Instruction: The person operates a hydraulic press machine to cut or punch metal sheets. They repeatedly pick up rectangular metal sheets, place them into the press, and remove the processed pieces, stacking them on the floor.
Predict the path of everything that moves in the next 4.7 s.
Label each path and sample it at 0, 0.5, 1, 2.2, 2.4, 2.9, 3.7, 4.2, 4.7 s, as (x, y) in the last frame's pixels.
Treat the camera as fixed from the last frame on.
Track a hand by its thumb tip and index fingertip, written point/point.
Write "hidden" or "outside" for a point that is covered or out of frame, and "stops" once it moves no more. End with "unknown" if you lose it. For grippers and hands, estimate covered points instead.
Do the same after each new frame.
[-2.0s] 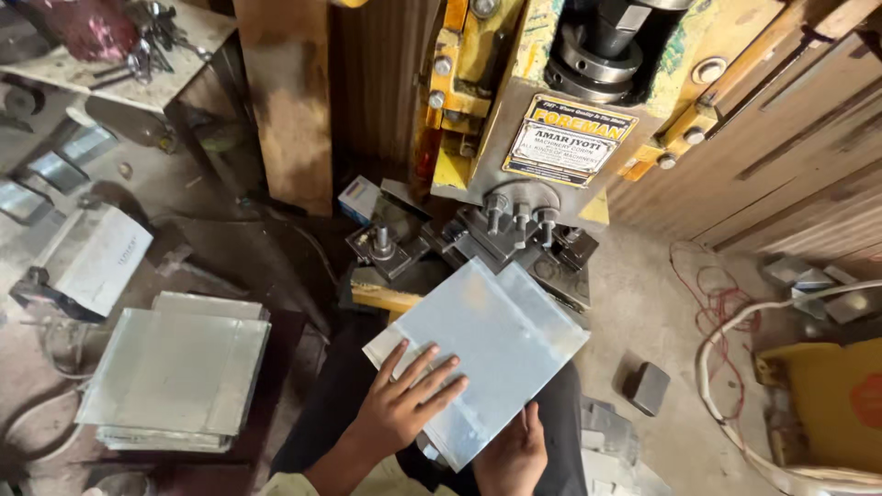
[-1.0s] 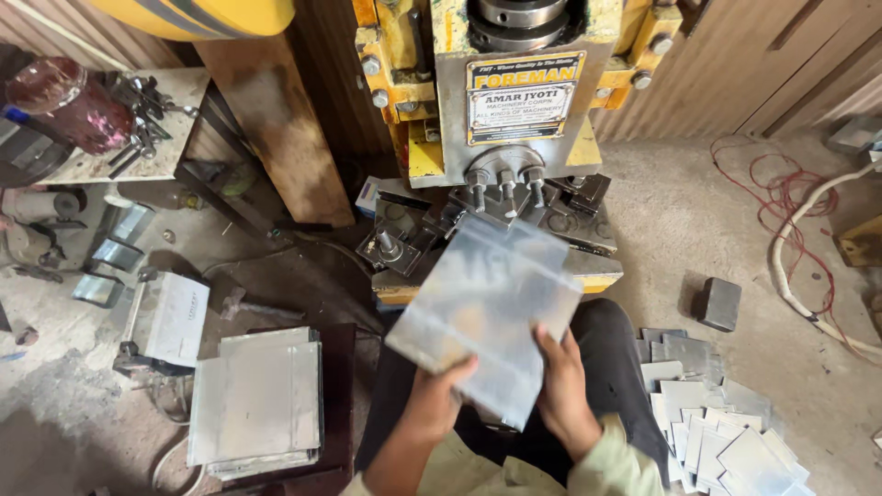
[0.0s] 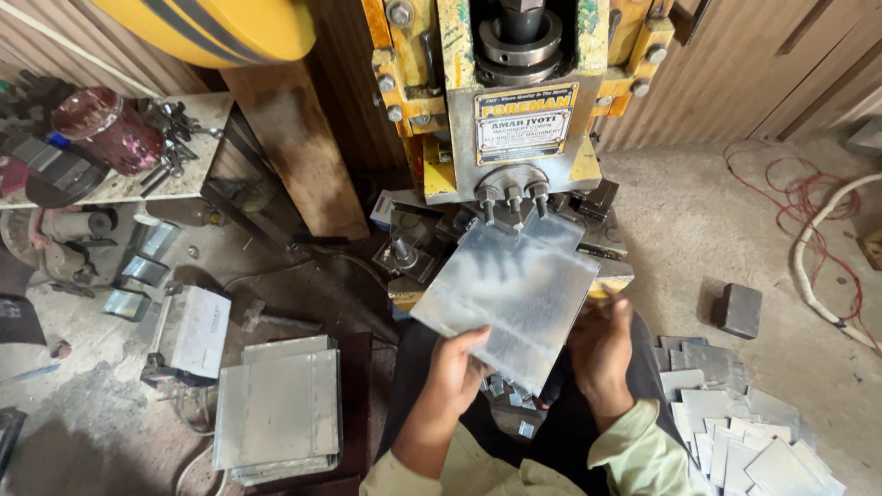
galvanized metal sheet: (506, 296) (544, 352) (518, 288) (510, 342) (512, 338) (517, 298) (542, 328) (827, 363) (720, 447)
left hand: (482, 328)/(488, 315) (449, 452)/(499, 413) (491, 376)/(511, 320) (486, 403)/(491, 384) (498, 415)/(518, 388) (492, 355)/(515, 343) (525, 406)/(541, 381) (551, 433)/(570, 399) (397, 347)/(390, 328)
right hand: (613, 297)/(599, 281) (562, 392)/(581, 371) (549, 292)/(557, 277) (556, 376)/(560, 367) (569, 352)/(564, 342) (567, 302)/(558, 292) (616, 343)/(598, 330) (855, 427)/(845, 407) (715, 381)/(718, 370)

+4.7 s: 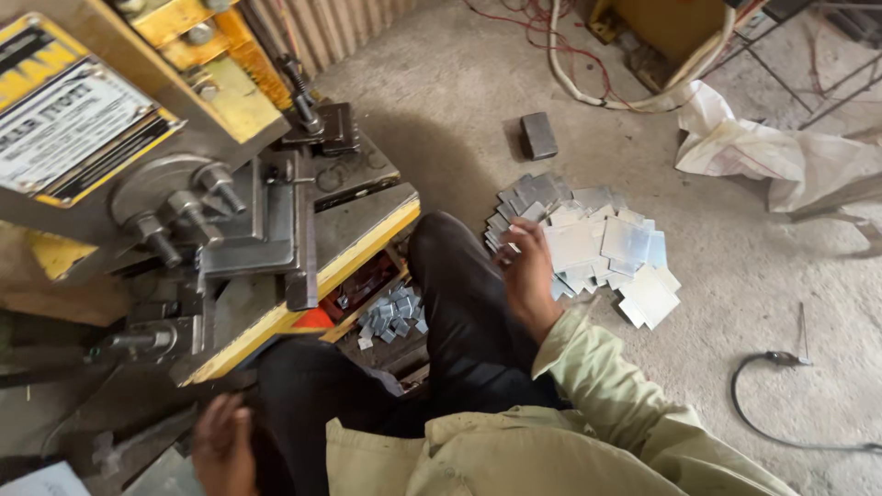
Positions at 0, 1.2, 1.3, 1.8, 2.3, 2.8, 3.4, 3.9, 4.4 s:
galvanized metal sheet: hidden outside outside outside (236, 398) (154, 386) (167, 384) (270, 375) (171, 381)
left hand: (241, 409)/(221, 397) (229, 464)/(192, 464) (213, 451)/(180, 453) outside (207, 461)/(192, 450) (300, 441)/(264, 417) (272, 379)/(276, 337) (358, 422)/(333, 398) (293, 377)/(279, 337)
right hand: (516, 236)/(515, 224) (341, 393)/(337, 393) (321, 407)/(316, 409) (337, 386)/(333, 390) (357, 417)/(346, 380) (338, 292)/(329, 290) (360, 274)/(335, 278) (376, 346)/(374, 323) (365, 279)/(339, 277)

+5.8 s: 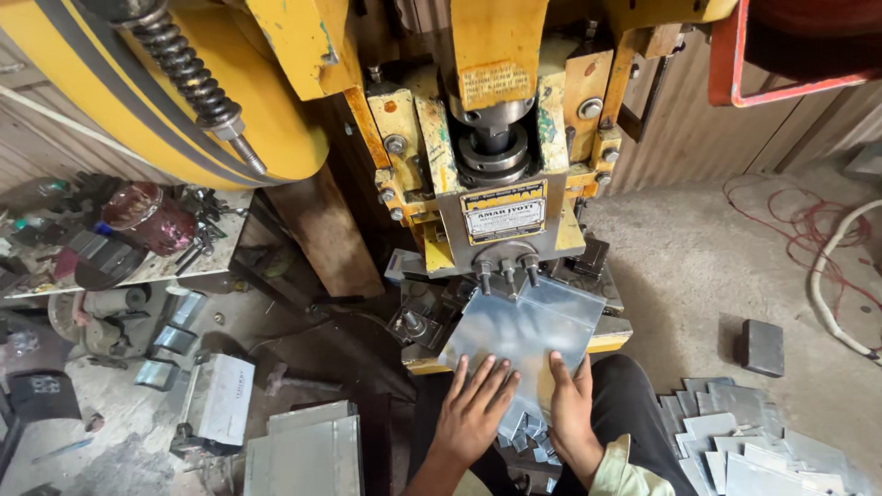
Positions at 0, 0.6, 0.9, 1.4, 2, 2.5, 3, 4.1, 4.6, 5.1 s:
galvanized metal sheet: (524, 342) (522, 395) (509, 374) (513, 359) (642, 385) (727, 410) (830, 441) stops
galvanized metal sheet: (303, 463) (303, 463) (303, 463) (303, 463) (303, 463) (265, 495) (303, 457) (516, 366) (515, 394) (514, 404)
left hand: (504, 397)/(517, 372) (501, 462)/(486, 438) (496, 433)/(494, 405) (498, 408)/(499, 384) (377, 419)/(364, 406) (351, 451)/(342, 426) (269, 495)/(270, 495) (486, 440)/(515, 396) (489, 427)/(513, 411) (498, 479)/(501, 433)
right hand: (556, 354)/(560, 337) (559, 428)/(563, 406) (554, 381)/(554, 359) (554, 357)/(556, 339) (664, 402)/(662, 384) (615, 408)/(608, 395) (482, 469)/(470, 475) (546, 396)/(551, 373) (592, 410)/(555, 389) (567, 408)/(561, 392)

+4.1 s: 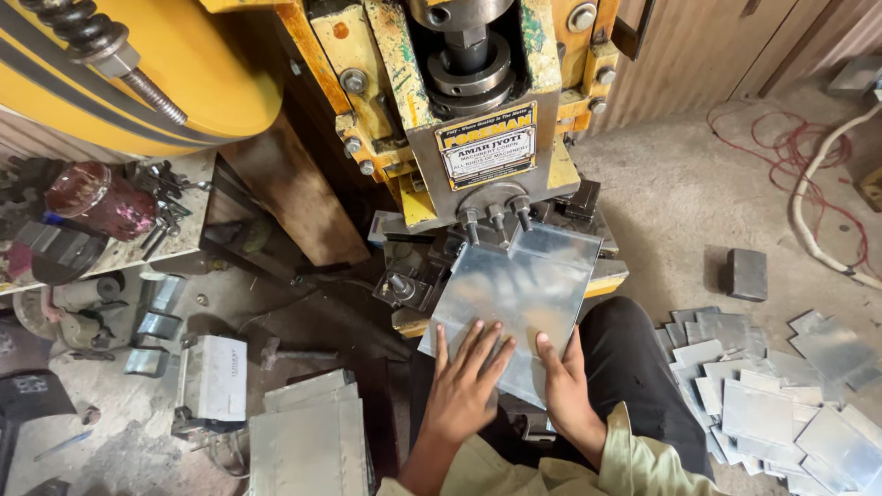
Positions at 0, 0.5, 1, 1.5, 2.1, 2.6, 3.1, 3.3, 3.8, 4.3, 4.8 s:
galvanized metal sheet: (513, 306) (512, 336) (512, 345) (504, 314) (500, 364) (521, 336) (516, 302) (514, 302) (519, 355) (517, 333) (509, 303)
left hand: (487, 384)/(513, 339) (488, 370)/(511, 353) (501, 418)/(501, 375) (489, 364)/(498, 348) (460, 437)/(498, 398) (513, 483)/(539, 413) (495, 350)/(517, 323) (494, 354)/(516, 330) (503, 423)/(494, 398) (501, 396)/(492, 367) (498, 361)/(492, 333)
right hand: (544, 336)/(547, 313) (590, 345)/(552, 328) (565, 345)/(558, 330) (585, 306)/(579, 287) (578, 370)/(586, 342) (563, 357)/(562, 340) (555, 306)/(557, 290) (570, 304)/(556, 289) (568, 378)/(559, 363) (567, 338)/(553, 326) (557, 303)/(545, 297)

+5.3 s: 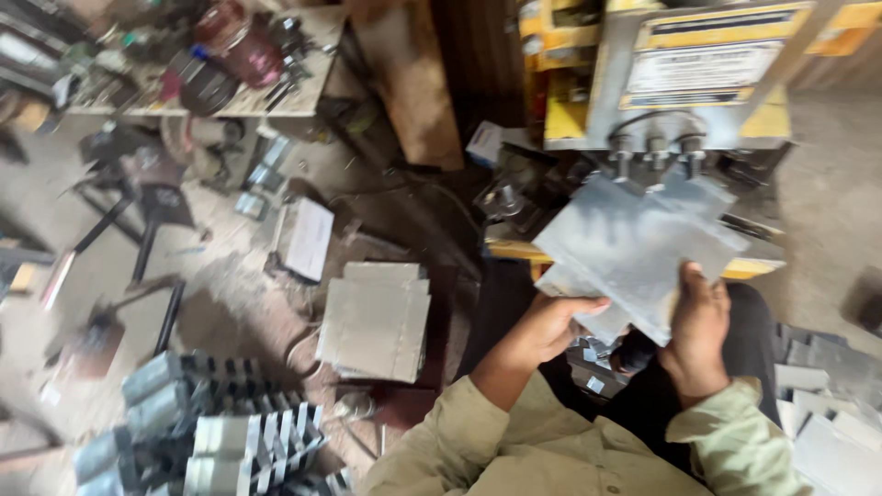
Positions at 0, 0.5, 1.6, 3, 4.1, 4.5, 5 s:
galvanized metal sheet: (638, 256) (802, 339) hidden outside stops
galvanized metal sheet: (373, 328) (373, 328) (382, 321) (647, 257) (636, 256) (624, 262) (650, 294)
left hand: (607, 301)/(615, 278) (457, 294)/(429, 278) (430, 317)/(426, 293) (591, 297)/(634, 278) (596, 291)/(604, 272) (599, 307)/(609, 296) (589, 405)/(631, 365)
right hand: (693, 264)/(690, 249) (832, 402)/(822, 393) (600, 340)/(587, 342) (664, 280)/(648, 274) (683, 261)/(666, 249) (693, 306)/(738, 257) (675, 333)/(676, 319)

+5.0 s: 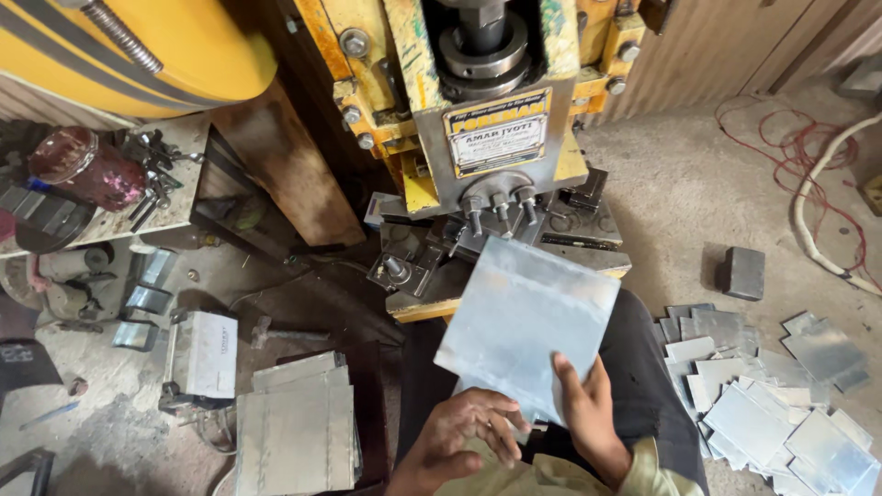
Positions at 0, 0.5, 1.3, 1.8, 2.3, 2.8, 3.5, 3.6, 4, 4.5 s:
galvanized metal sheet: (526, 331) (519, 301) (518, 288) (519, 339) (509, 295) (590, 310) (758, 431) stops
galvanized metal sheet: (295, 441) (295, 441) (295, 441) (295, 441) (295, 441) (295, 441) (297, 421) (307, 407) (503, 354) (505, 306)
left hand: (483, 457)/(516, 404) (521, 423)/(512, 362) (484, 337)/(511, 311) (491, 405)/(491, 384) (492, 349)/(494, 329) (439, 353)/(440, 333) (305, 423)/(291, 404) (269, 429)/(264, 422) (401, 388)/(398, 381) (493, 396)/(491, 351)
right hand: (561, 358)/(561, 345) (554, 318)/(554, 302) (564, 290)/(554, 275) (553, 367)/(548, 354) (551, 295)/(540, 289) (612, 373)/(629, 330) (613, 371)/(609, 356) (579, 378)/(570, 370) (528, 409)/(526, 388) (547, 307)/(536, 299)

